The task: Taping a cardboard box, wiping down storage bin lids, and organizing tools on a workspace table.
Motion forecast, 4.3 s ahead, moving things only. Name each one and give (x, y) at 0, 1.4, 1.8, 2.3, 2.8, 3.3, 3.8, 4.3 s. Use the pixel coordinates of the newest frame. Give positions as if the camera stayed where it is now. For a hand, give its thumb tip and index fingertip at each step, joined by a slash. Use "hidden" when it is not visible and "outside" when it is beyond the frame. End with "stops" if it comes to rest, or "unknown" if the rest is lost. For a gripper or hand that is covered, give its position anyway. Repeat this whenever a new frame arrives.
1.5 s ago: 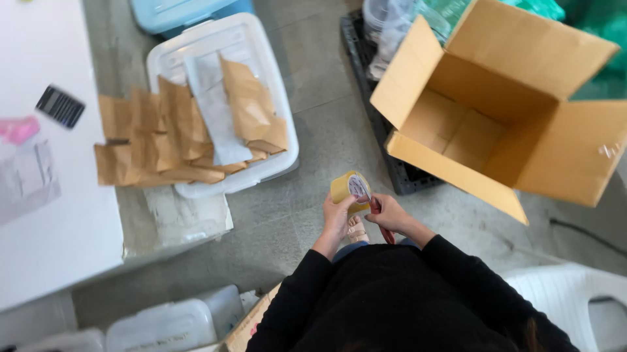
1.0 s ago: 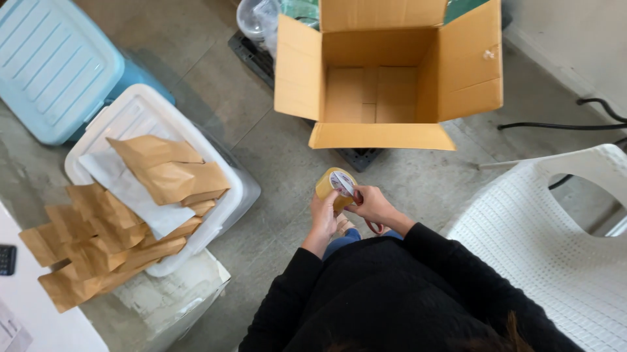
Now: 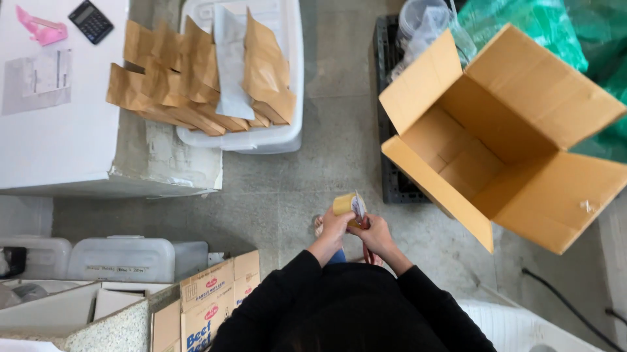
roll of clear yellowish packing tape: (349, 209) (174, 120) (76, 115) (76, 96) (83, 96) stops
red-handled scissors: (367, 241) (207, 113) (97, 92) (97, 67) stops
flat white pouch: (231, 66) (231, 66) (231, 66) (231, 66) (231, 66) (231, 66) (231, 66) (224, 38)
left hand: (361, 212)/(353, 202) (171, 121)/(173, 133) (74, 121)/(79, 143) (73, 103)/(75, 117) (76, 104)/(68, 110) (142, 85)/(147, 66) (208, 84)/(211, 83) (220, 92)/(225, 82)
right hand: (347, 230)/(360, 229) (187, 115)/(188, 110) (82, 98)/(89, 74) (93, 77)/(90, 60) (91, 85)/(86, 81) (124, 51)/(113, 64) (213, 74)/(204, 78) (236, 76)/(248, 80)

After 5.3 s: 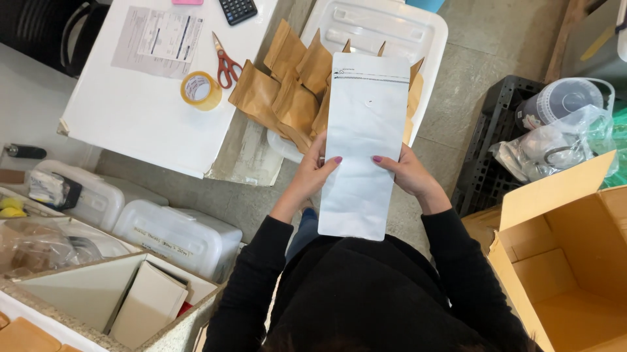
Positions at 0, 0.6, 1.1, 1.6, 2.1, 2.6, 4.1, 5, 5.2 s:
flat white pouch: (362, 147) (360, 136) (351, 164) (347, 147) (344, 145) (341, 151) (431, 198) outside outside
left hand: (342, 155)/(334, 123) (325, 141)/(323, 116) (314, 144)/(319, 125) (309, 150)/(311, 126) (306, 153)/(304, 128) (304, 157)/(303, 133) (427, 160)/(435, 163) outside outside
right hand: (370, 156)/(372, 140) (377, 138)/(375, 115) (372, 142)/(365, 125) (368, 145)/(360, 118) (379, 146)/(366, 117) (373, 152)/(361, 123) (452, 225)/(474, 201) outside outside

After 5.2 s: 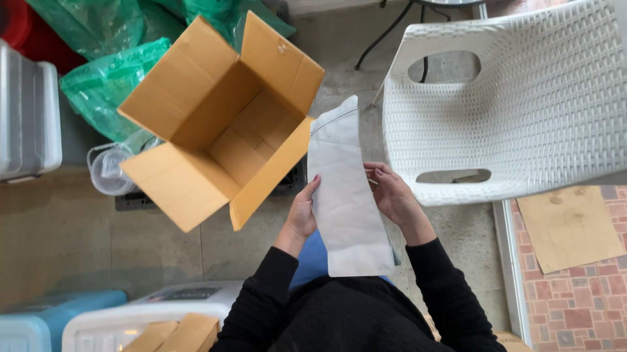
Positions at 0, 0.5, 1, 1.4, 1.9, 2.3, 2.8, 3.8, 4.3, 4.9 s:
flat white pouch: (345, 188) (342, 59) outside outside outside (263, 67) (187, 151) (203, 158) (207, 154) (232, 171)
purple cleaning cloth: hidden outside outside outside outside outside (96, 93) (86, 138) (63, 125) (143, 161)
left hand: (322, 172)/(333, 172) (317, 40)/(338, 31) outside outside outside (235, 86)/(241, 82) (200, 163)/(209, 134) (206, 196)/(206, 158) (200, 198)/(197, 156) (215, 214)/(205, 174)
right hand: (378, 172)/(367, 165) (364, 57)/(363, 51) outside outside outside (286, 77)/(269, 84) (219, 150)/(203, 153) (228, 170)/(221, 180) (224, 164)/(219, 182) (238, 168)/(236, 187)

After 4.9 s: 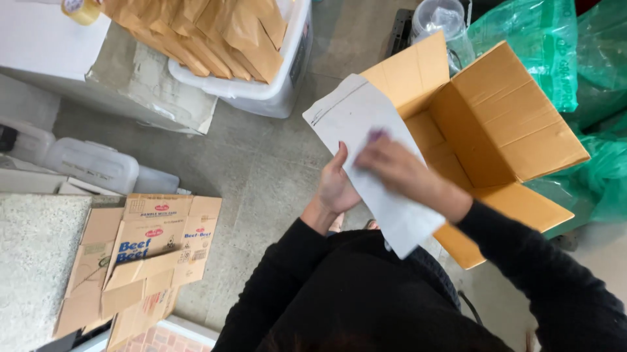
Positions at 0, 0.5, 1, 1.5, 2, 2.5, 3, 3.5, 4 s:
flat white pouch: (374, 161) (384, 173) (373, 166) (380, 162) (372, 163) (358, 180) (300, 162) (238, 163) (227, 141)
purple cleaning cloth: (373, 144) (387, 135) (397, 154) (394, 181) (388, 174) (385, 171) (309, 181) (200, 151) (185, 111)
left hand: (340, 132)/(380, 136) (348, 136)/(386, 140) (337, 136)/(376, 131) (338, 141)/(379, 140) (356, 160)/(396, 162) (345, 178)/(385, 169) (288, 175)/(323, 172) (204, 160)/(239, 145) (195, 142)/(226, 129)
right hand: (374, 169)/(356, 161) (385, 161)/(366, 148) (391, 163)/(369, 146) (390, 185)/(365, 177) (382, 199)/(370, 189) (382, 180)/(374, 182) (306, 211)/(293, 199) (205, 171)/(191, 171) (187, 128)/(183, 130)

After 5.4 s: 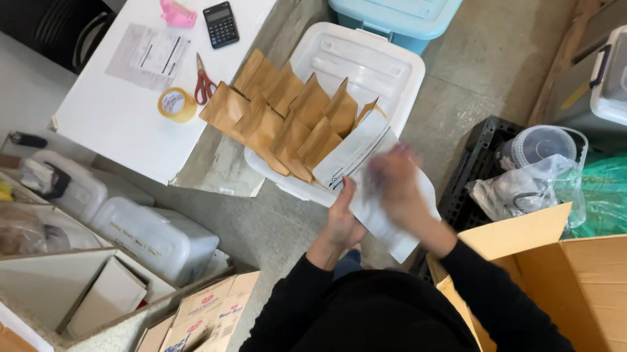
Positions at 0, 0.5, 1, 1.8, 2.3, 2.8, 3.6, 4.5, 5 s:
flat white pouch: (377, 184) (374, 133) (414, 72) (437, 58) (438, 33) outside outside hidden hidden
purple cleaning cloth: (392, 164) (399, 134) (469, 81) (478, 45) outside outside outside outside outside
left hand: (344, 169)/(385, 162) (346, 117)/(384, 117) (390, 46)/(411, 52) (413, 39)/(417, 47) (419, 18)/(416, 33) outside/(428, 7) outside unknown
right hand: (384, 169)/(368, 162) (394, 142)/(394, 125) (481, 61)/(474, 60) (493, 26)/(477, 32) outside outside outside outside outside

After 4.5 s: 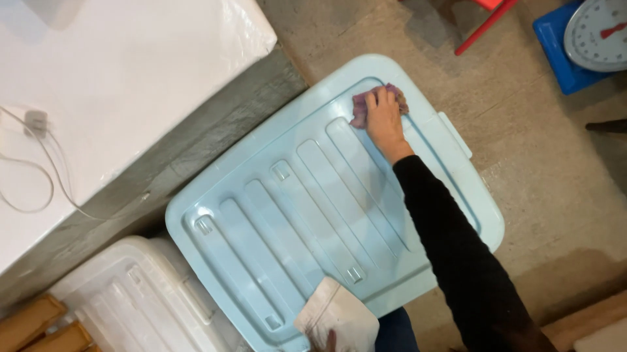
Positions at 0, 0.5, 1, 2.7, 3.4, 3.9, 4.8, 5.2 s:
flat white pouch: hidden hidden (326, 326) outside outside outside outside (198, 349)
purple cleaning cloth: (377, 106) (418, 211) (360, 167) (324, 272) (252, 223) (219, 241) (190, 226) (218, 325)
right hand: (364, 110)/(366, 100) (413, 222)/(408, 210) (363, 186)/(356, 175) (326, 285)/(313, 275) (258, 235)/(250, 226) (220, 258)/(221, 257) (187, 234)/(181, 229) (214, 331)/(208, 326)

